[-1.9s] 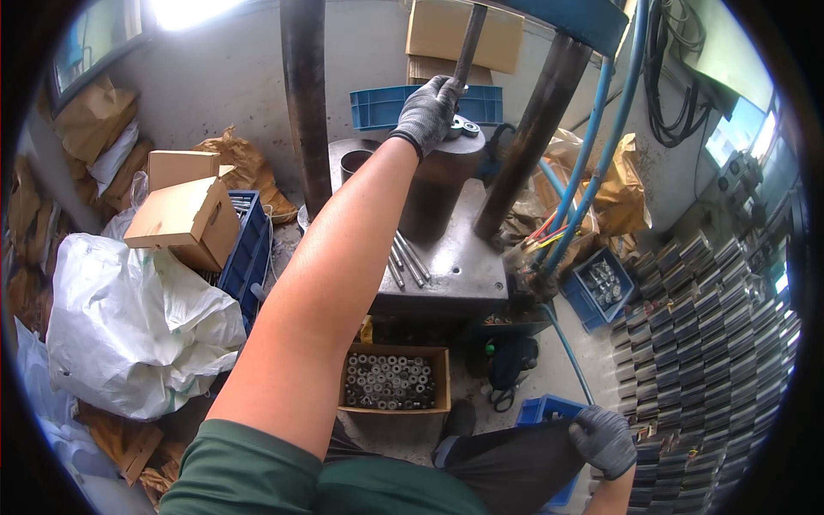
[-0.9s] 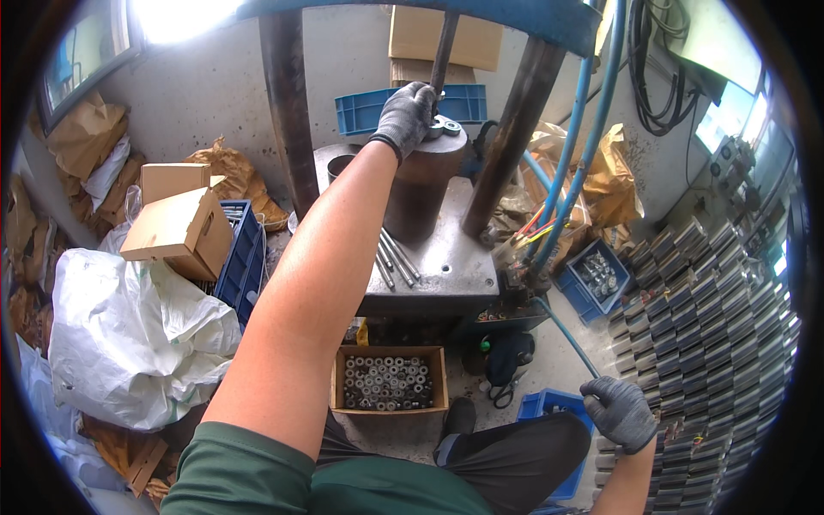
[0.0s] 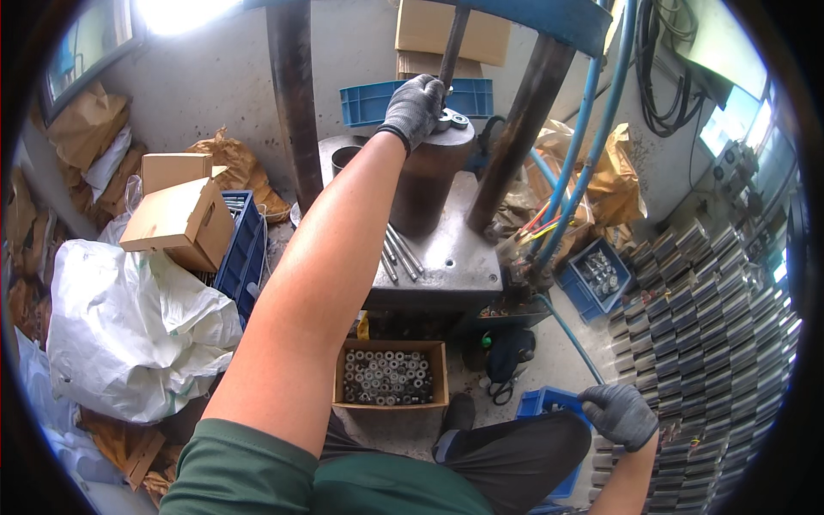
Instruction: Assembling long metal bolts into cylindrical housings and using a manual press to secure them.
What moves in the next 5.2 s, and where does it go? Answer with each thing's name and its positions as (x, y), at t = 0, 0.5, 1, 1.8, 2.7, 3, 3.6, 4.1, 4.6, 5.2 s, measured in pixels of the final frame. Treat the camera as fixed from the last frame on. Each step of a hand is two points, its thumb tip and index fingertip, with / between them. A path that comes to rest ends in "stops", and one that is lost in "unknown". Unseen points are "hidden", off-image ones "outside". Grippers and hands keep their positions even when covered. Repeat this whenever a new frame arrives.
blue press lever with ball knob: (577, 346) (574, 338) (601, 278) (606, 275) (574, 322) (575, 324) (582, 324) (604, 338) stops
left hand: (436, 82)/(442, 92) (435, 83)/(439, 92) (437, 86)/(441, 84) (481, 211)/(489, 187) (376, 388)/(376, 373) (380, 394)/(376, 382) (368, 385)/(369, 378) (401, 360)/(405, 350) (422, 310)/(427, 285) (456, 82)/(439, 81)
right hand: (587, 405)/(585, 395) (593, 395)/(590, 385) (656, 210)/(655, 199) (660, 208)/(657, 196) (621, 335)/(617, 324) (620, 338)/(616, 327) (604, 334)/(609, 328) (458, 348)/(456, 327) (417, 332)/(419, 307) (470, 268)/(482, 257)

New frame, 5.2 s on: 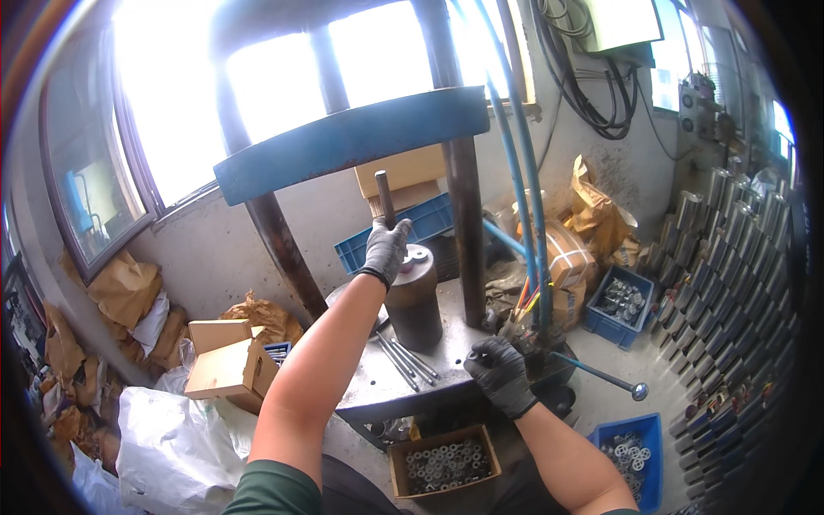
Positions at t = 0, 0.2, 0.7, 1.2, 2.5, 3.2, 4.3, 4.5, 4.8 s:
blue press lever with ball knob: (599, 372) (599, 372) (599, 372) (599, 372) (588, 369) (577, 321) (582, 379) (584, 386) (585, 385)
steel pressing sleeve tube: (385, 201) (385, 202) (387, 201) (357, 214) (376, 187) (386, 181) (392, 177) stops
left hand: (405, 221)/(395, 223) (408, 229)/(392, 232) (407, 230)/(398, 233) (393, 227)/(389, 227) (406, 205)/(402, 212) (409, 204)/(403, 212) stops
right hand: (465, 362)/(472, 351) (468, 357)/(473, 346) (426, 257)/(429, 246) (412, 258)/(414, 248) (602, 389)/(613, 382) (584, 246)/(588, 221) (596, 426)/(601, 418) (596, 444)/(606, 440) (594, 440)/(606, 437)

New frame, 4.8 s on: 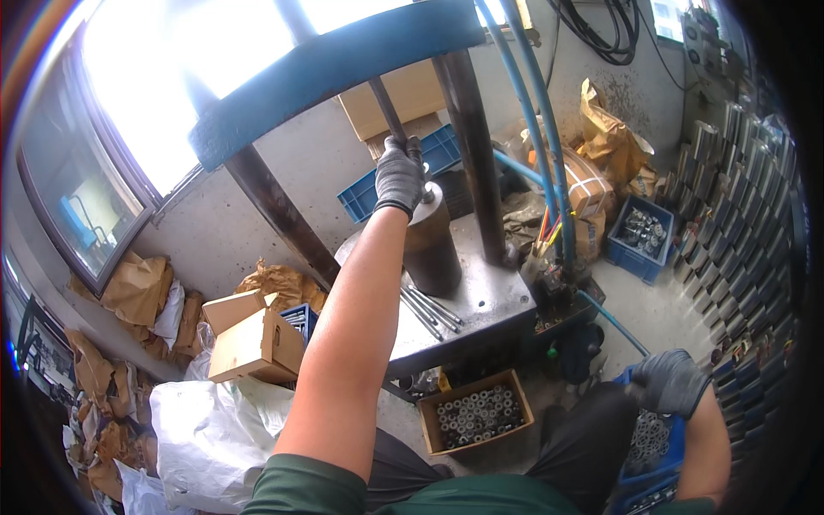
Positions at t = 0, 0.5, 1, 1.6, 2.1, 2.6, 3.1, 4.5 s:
blue press lever with ball knob: (619, 326) (622, 329) (616, 263) (617, 327) (620, 326) (620, 324) (621, 325) (617, 264)
steel pressing sleeve tube: (388, 109) (389, 112) (391, 113) (391, 113) (387, 115) (386, 116) (387, 118) (387, 291)
steel shaft with cylindrical housing: (425, 188) (426, 187) (429, 185) (427, 187) (425, 190) (423, 188) (425, 189) (460, 322)
left hand: (415, 135)/(408, 146) (417, 138)/(409, 145) (416, 137)/(410, 148) (417, 137)/(413, 150) (416, 138)/(410, 150) (414, 139)/(409, 150) (415, 140)/(410, 151) (433, 312)/(451, 300)
right hand: (631, 388)/(642, 384) (636, 391)/(640, 383) (627, 190)/(629, 177) (632, 393)/(639, 388) (638, 385)/(637, 375) (637, 378)/(634, 370) (638, 383)/(633, 371) (630, 197)/(632, 194)

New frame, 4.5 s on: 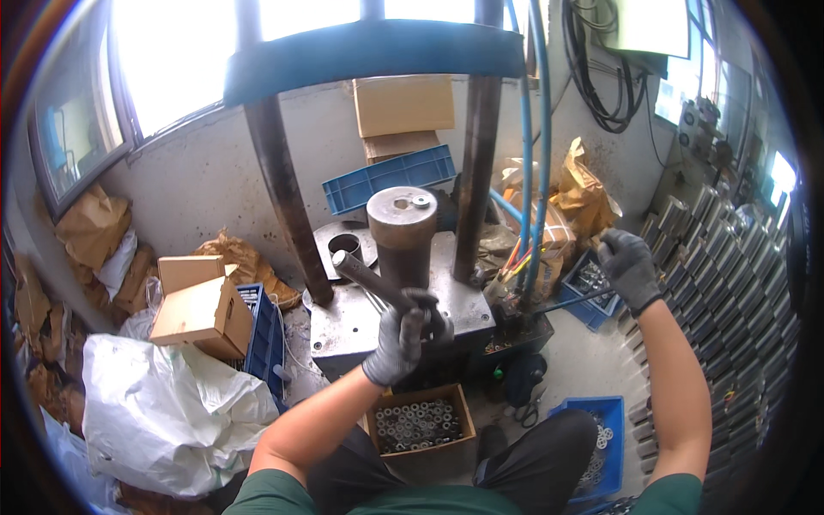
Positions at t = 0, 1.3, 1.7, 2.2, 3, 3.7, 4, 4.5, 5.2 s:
blue press lever with ball knob: (574, 300) (591, 335) stops
steel pressing sleeve tube: (371, 281) (373, 328) stops
steel shaft with cylindrical housing: (434, 323) (491, 442) (652, 511) outside hidden hidden hidden hidden hidden
left hand: (413, 309)/(427, 302) (434, 433)/(455, 417) (436, 435)/(451, 427) (443, 432)/(439, 431) (455, 426)/(448, 417) (428, 419)/(420, 411) (412, 419)/(404, 414) (401, 395)/(402, 391) (379, 323)/(392, 344)
right hand: (599, 243)/(601, 241) (512, 424)/(486, 436) outside/(635, 513) outside (658, 506)/(677, 490) (438, 339)/(423, 335) (403, 322)/(394, 307) (398, 332)/(390, 323) (426, 332)/(421, 325)

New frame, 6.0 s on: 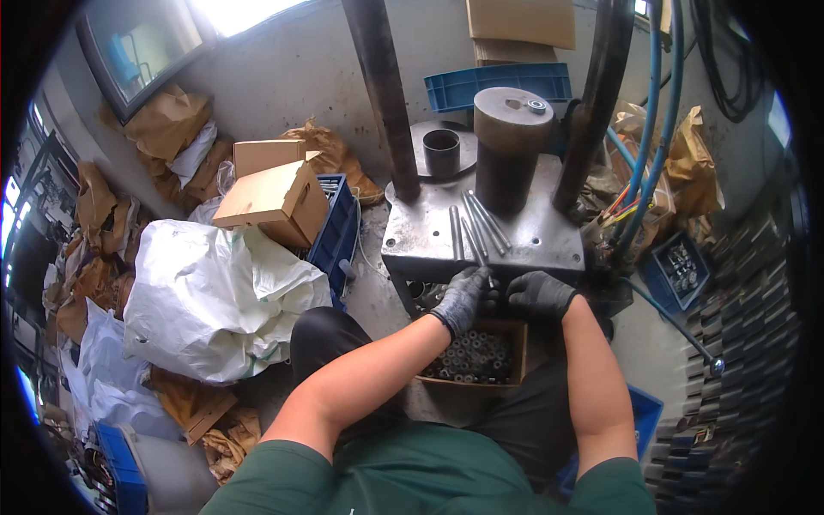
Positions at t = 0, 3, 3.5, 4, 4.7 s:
long steel bolt: (478, 251) hidden hidden hidden (454, 160)

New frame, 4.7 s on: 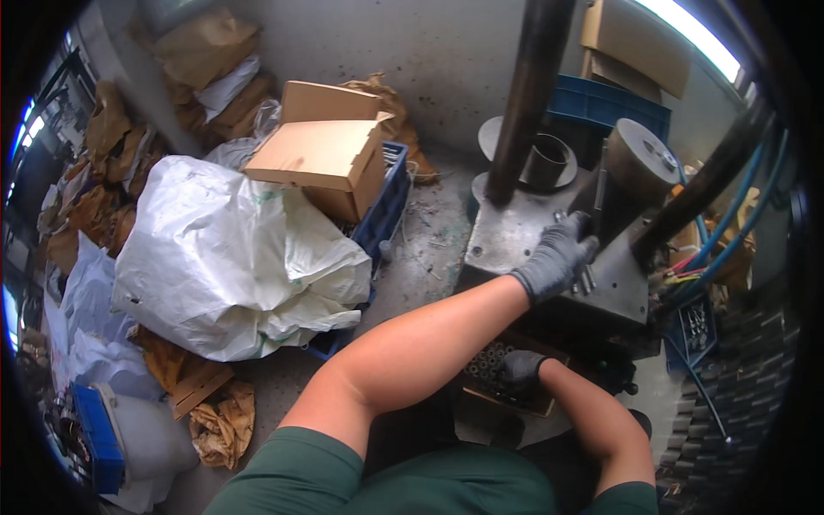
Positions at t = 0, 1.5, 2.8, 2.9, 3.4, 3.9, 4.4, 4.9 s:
long steel bolt: (600, 193) (617, 304) (631, 318) (632, 316) (640, 303) (680, 297) (677, 321) (610, 492)
small metal bushing ring: hidden (653, 287) (646, 302) (646, 300) (642, 301) hidden hidden hidden
left hand: (597, 242)/(596, 230) (616, 337)/(613, 334) (603, 354)/(599, 338) (604, 353)/(600, 336) (610, 339)/(608, 319) (603, 352)/(602, 326) (555, 382)/(568, 361) (558, 286)/(562, 265)
right hand: (508, 380)/(503, 369) (654, 295)/(656, 271) (658, 294)/(640, 284) (661, 294)/(642, 283) (654, 295)/(633, 285) (689, 289)/(684, 280) (670, 318)/(664, 312) (626, 490)/(619, 488)

